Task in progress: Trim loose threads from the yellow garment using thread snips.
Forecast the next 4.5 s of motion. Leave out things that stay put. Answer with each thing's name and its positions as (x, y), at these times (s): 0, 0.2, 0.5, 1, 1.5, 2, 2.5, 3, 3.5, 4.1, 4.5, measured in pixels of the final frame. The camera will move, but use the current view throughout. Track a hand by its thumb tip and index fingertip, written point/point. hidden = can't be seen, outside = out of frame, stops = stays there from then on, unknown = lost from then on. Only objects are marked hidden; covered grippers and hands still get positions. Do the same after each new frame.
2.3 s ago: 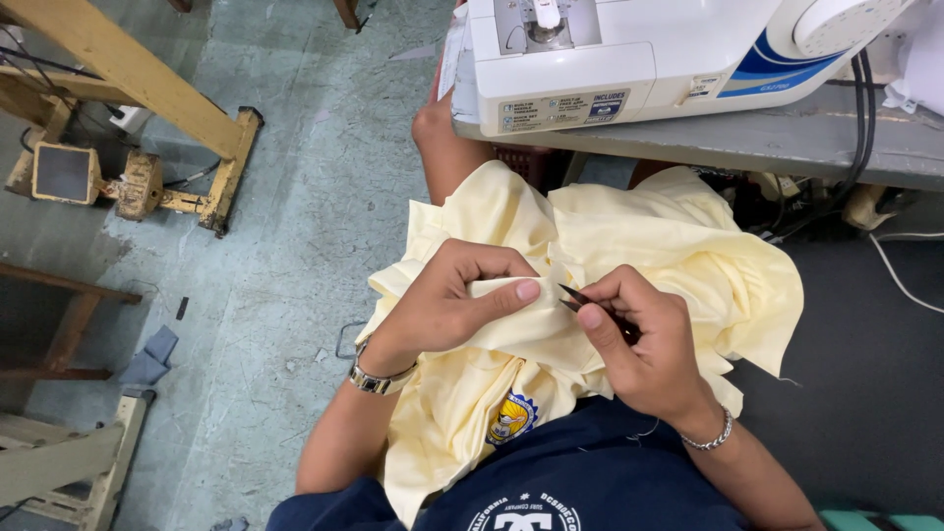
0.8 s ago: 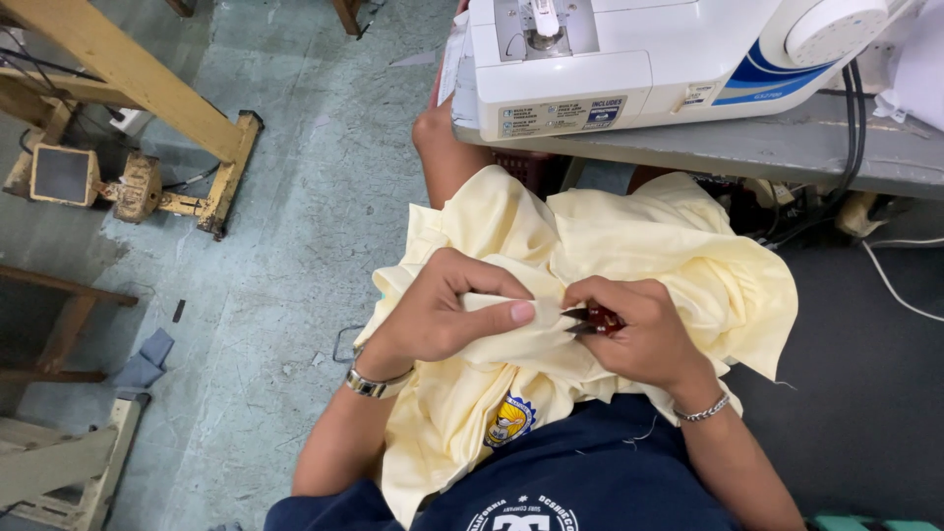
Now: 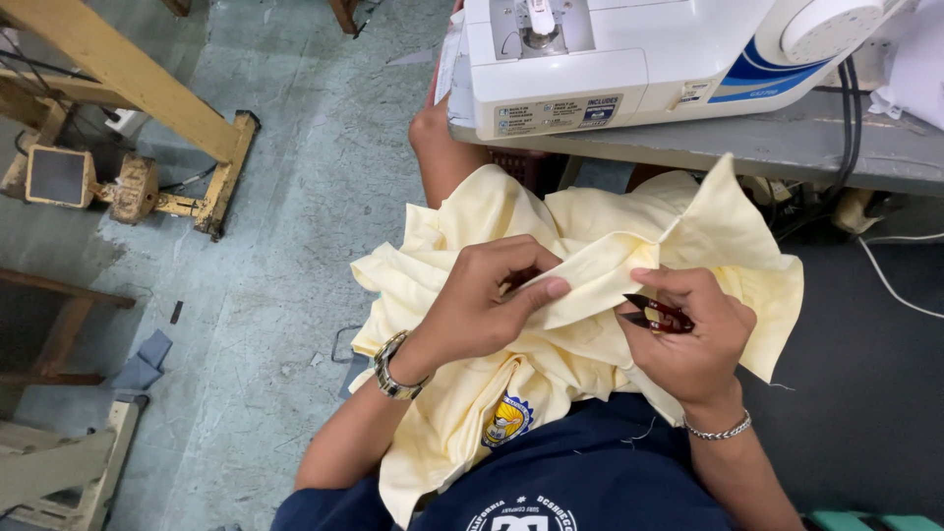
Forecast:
red thread snips: (656, 314) (644, 312) (630, 305) (616, 306) (627, 299) (611, 305) (611, 309) (623, 308) (618, 308) (665, 295) (600, 308)
left hand: (563, 281)/(567, 280) (547, 255)/(543, 292) (561, 278)/(564, 298) (543, 306)/(571, 293) (530, 307)/(568, 292) (529, 315)/(567, 296) (536, 314)/(565, 295) (545, 306)/(577, 283) (553, 304)/(576, 288) (555, 315)/(578, 299) (558, 349)/(567, 335)
right hand: (621, 281)/(635, 278) (604, 302)/(619, 277) (607, 298)/(621, 286) (590, 299)/(610, 287) (600, 294)/(620, 284) (586, 298)/(605, 290) (590, 299)/(606, 298) (603, 299)/(612, 296) (597, 300)/(609, 297) (638, 285)/(637, 268) (615, 306)/(579, 281)

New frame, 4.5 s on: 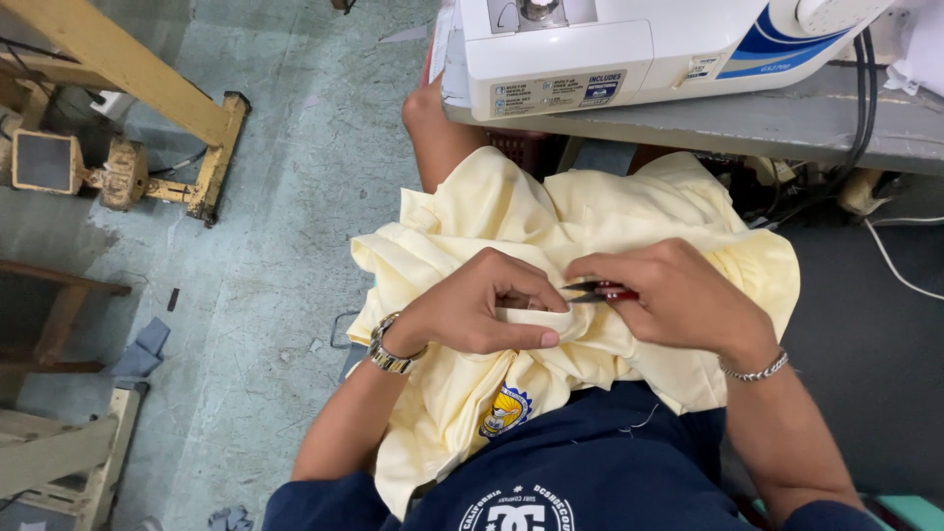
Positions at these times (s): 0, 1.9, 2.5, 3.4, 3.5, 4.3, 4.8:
pale yellow polo shirt: (568, 265) (533, 315) (533, 284) (534, 298) (537, 298) (539, 303) (541, 310)
red thread snips: (602, 292) (622, 329) (607, 314) (618, 295) (617, 298) (608, 285) (607, 285)
left hand: (559, 334)/(568, 320) (381, 72)/(389, 89) (555, 163)/(532, 180) (588, 238)/(593, 228) (582, 235)/(589, 229) (581, 231)/(591, 231) (589, 250)/(593, 242)
right hand: (617, 289)/(580, 264) (572, 331)/(553, 334) (556, 346)/(590, 324) (629, 265)/(583, 281) (628, 267)/(576, 276) (613, 261)/(568, 263) (613, 264)/(579, 283)

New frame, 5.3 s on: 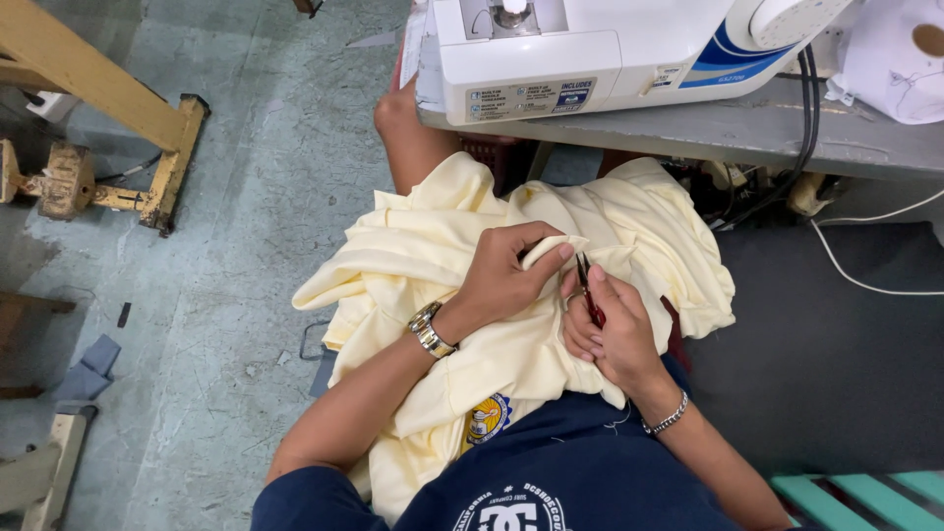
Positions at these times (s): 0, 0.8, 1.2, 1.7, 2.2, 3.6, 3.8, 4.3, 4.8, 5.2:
pale yellow polo shirt: (524, 317) (517, 312) (510, 323) (515, 325) (519, 320) (521, 327) (517, 326) (513, 328) (506, 327) (504, 323)
red thread snips: (590, 292) (543, 242) (553, 266) (553, 262) (551, 257) (555, 262) (553, 259) (547, 238) (542, 255) (540, 254)
left hand: (569, 246)/(576, 251) (529, 204)/(533, 215) (538, 220)/(538, 232) (542, 223)/(546, 230) (537, 221)/(542, 220) (538, 220)/(543, 225) (534, 218)/(539, 223) (527, 197)/(532, 209) (524, 210)/(532, 219) (524, 215)/(532, 220)
right hand: (598, 265)/(559, 289) (547, 224)/(525, 248) (554, 242)/(527, 259) (558, 240)/(535, 266) (556, 238)/(529, 259) (556, 237)/(539, 265) (554, 234)/(531, 258) (549, 208)/(523, 236) (550, 224)/(517, 250) (549, 227)/(518, 254)

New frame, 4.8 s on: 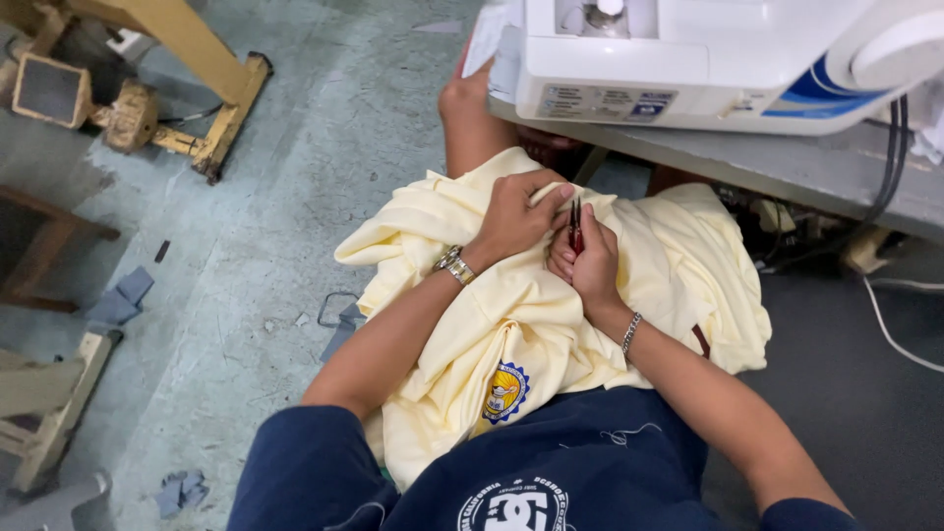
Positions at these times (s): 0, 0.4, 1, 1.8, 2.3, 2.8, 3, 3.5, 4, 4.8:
pale yellow polo shirt: (531, 289) (530, 285) (541, 294) (549, 294) (547, 293) (544, 293) (543, 293) (546, 295) (549, 294) (554, 283)
red thread snips: (577, 230) (575, 228) (582, 235) (586, 234) (588, 234) (584, 234) (585, 236) (587, 235) (600, 240) (665, 209)
left hand: (569, 179)/(576, 189) (568, 184)/(575, 191) (575, 191)/(582, 195) (578, 189)/(582, 194) (578, 188)/(580, 198) (578, 190)/(580, 200) (578, 190)/(578, 199) (578, 191)/(578, 198) (573, 187)/(579, 194) (566, 215)/(567, 210)
right hand: (590, 201)/(553, 221) (589, 203)/(554, 225) (593, 210)/(564, 237) (595, 207)/(570, 238) (597, 206)/(570, 237) (595, 207)/(570, 238) (596, 208)/(572, 240) (598, 207)/(568, 236) (608, 210)/(583, 234) (635, 195)/(650, 231)

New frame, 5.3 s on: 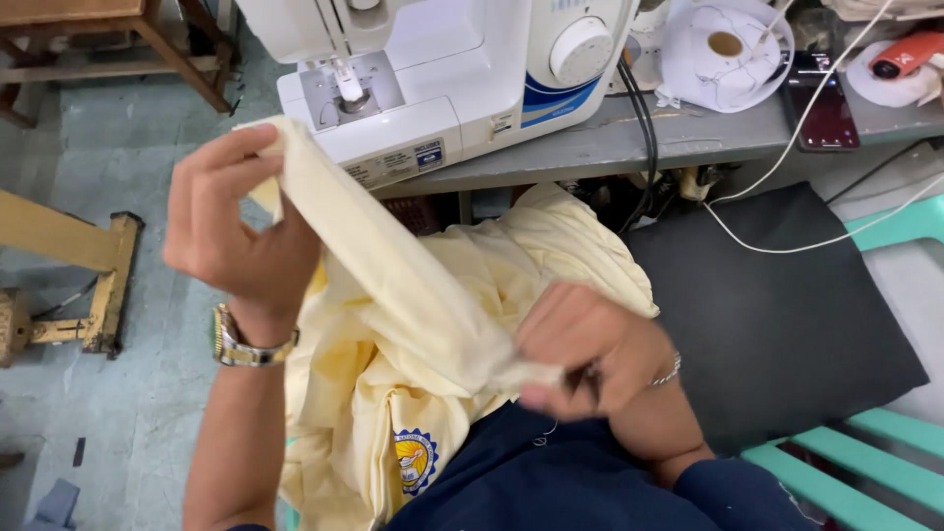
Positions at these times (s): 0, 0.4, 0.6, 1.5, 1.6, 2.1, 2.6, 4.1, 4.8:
pale yellow polo shirt: (443, 317) (465, 309) (462, 312) (444, 338) (437, 326) (425, 301) (418, 343) (427, 349) (432, 346)
red thread snips: (584, 378) (436, 442) (430, 436) (418, 430) (420, 387) (411, 348) (430, 328) (454, 299) (459, 297)
left hand: (294, 140)/(285, 161) (384, 316)/(387, 288) (409, 342)/(401, 348) (431, 303)/(409, 324) (447, 261)/(432, 279) (408, 268)/(404, 284) (402, 262)/(404, 255) (425, 272)/(425, 267) (429, 278)/(431, 261)
right hand: (515, 380)/(576, 374) (444, 450)/(464, 429) (430, 456)/(458, 427) (416, 440)/(432, 426) (411, 399)/(419, 392) (392, 370)/(422, 362) (432, 316)/(419, 348) (453, 283)/(423, 297) (456, 274)/(436, 302)

